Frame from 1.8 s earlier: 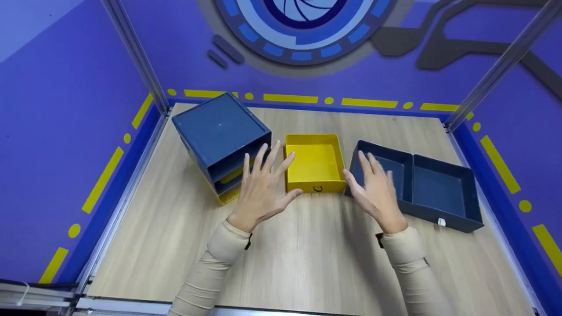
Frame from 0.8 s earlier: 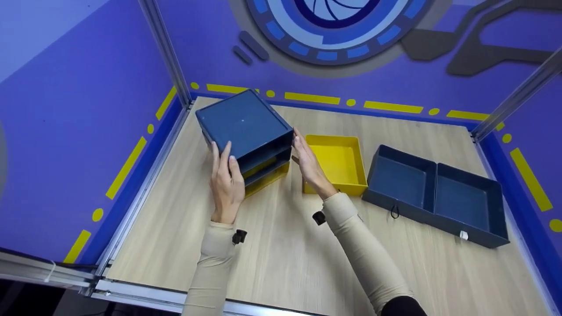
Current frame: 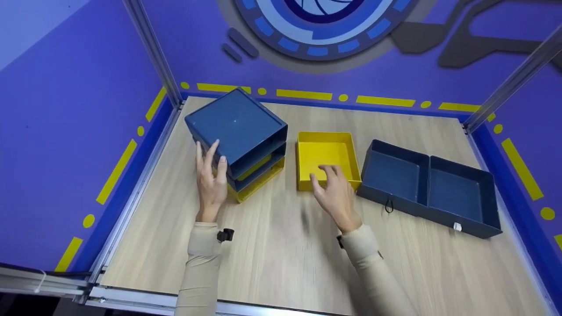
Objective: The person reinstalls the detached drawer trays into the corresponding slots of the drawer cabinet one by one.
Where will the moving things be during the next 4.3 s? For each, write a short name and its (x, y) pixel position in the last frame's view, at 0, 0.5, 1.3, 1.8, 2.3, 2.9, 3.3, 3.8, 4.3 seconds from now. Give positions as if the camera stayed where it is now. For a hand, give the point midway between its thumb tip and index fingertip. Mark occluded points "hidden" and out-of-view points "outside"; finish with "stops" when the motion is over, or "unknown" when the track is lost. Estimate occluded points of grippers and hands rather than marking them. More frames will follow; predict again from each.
yellow drawer tray: (327, 161) (327, 161) (327, 161) (326, 162) (324, 165) (323, 168) (324, 174) (317, 188) (311, 194)
right hand: (317, 173) (331, 188) (329, 186) (330, 187) (331, 190) (332, 195) (335, 203) (331, 216) (325, 224)

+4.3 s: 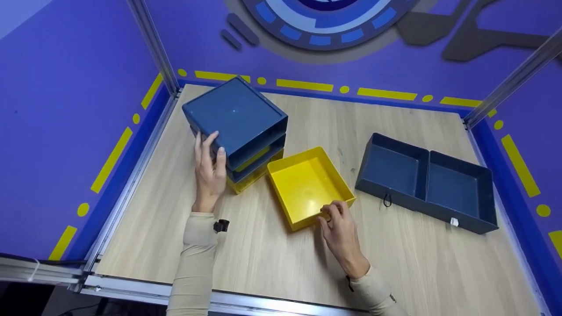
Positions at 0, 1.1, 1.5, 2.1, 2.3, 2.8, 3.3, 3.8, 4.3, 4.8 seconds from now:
yellow drawer tray: (310, 187) (284, 197) (282, 194) (278, 191) (278, 191) (278, 192) stops
right hand: (323, 217) (305, 225) (303, 220) (299, 216) (299, 216) (298, 218) (298, 219) (298, 217) (296, 214) (294, 212)

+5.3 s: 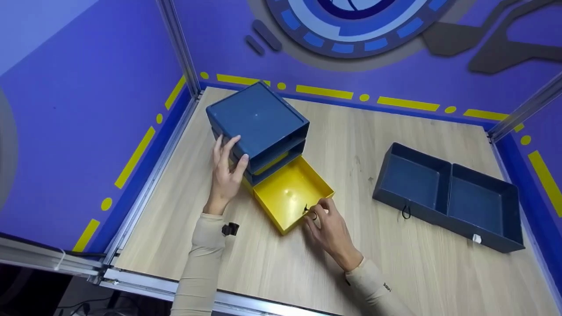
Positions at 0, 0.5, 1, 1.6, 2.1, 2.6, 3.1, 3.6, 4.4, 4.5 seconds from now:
yellow drawer tray: (292, 193) (291, 192) (290, 191) (289, 190) (287, 187) (286, 186) (285, 185) (283, 184) stops
right hand: (310, 217) (309, 216) (307, 213) (306, 210) (303, 206) (301, 203) (299, 201) (294, 196) (291, 193) (291, 192)

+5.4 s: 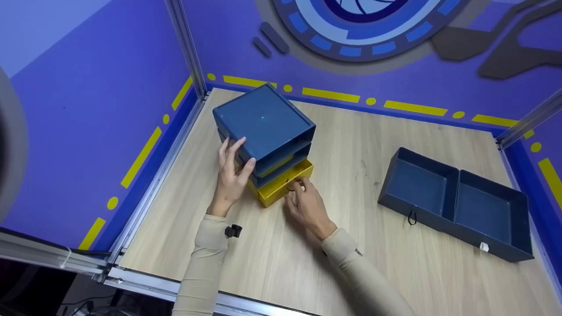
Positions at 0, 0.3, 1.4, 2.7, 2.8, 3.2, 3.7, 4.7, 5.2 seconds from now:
yellow drawer tray: (284, 183) (283, 182) (280, 179) (296, 180) stops
dark blue drawer tray with black loop: (420, 187) (420, 187) (420, 187) (420, 187) (420, 187) (420, 187) (420, 186) (410, 184) (397, 182)
right hand: (291, 194) (289, 193) (286, 190) (372, 192) (381, 196) (409, 208) (415, 212) (413, 212) (404, 212)

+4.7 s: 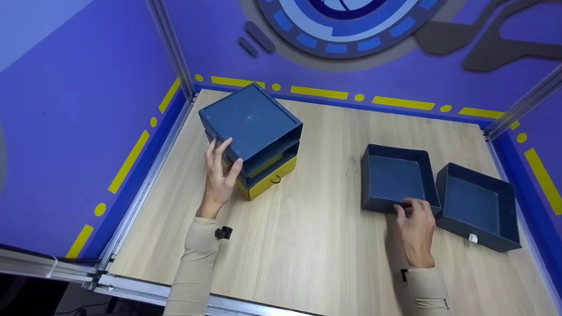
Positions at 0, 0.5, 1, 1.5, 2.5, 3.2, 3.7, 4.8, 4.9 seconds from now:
dark blue drawer tray with black loop: (399, 179) (386, 177) (358, 181) (330, 186) (297, 192) (290, 187) (286, 183) stops
right hand: (402, 207) (393, 207) (370, 214) (346, 219) (320, 225) (310, 218) (304, 211) stops

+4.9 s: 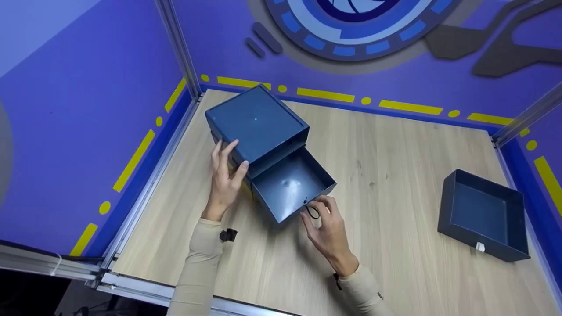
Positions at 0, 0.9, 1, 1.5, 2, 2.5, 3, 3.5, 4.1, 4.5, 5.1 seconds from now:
dark blue drawer tray with black loop: (291, 183) (287, 180) (286, 180) (284, 177) (282, 174) (281, 173) (280, 171) stops
right hand: (308, 212) (302, 204) (301, 203) (296, 197) (290, 192) (286, 187) (284, 183) (280, 180) (277, 178) (280, 179) (323, 187)

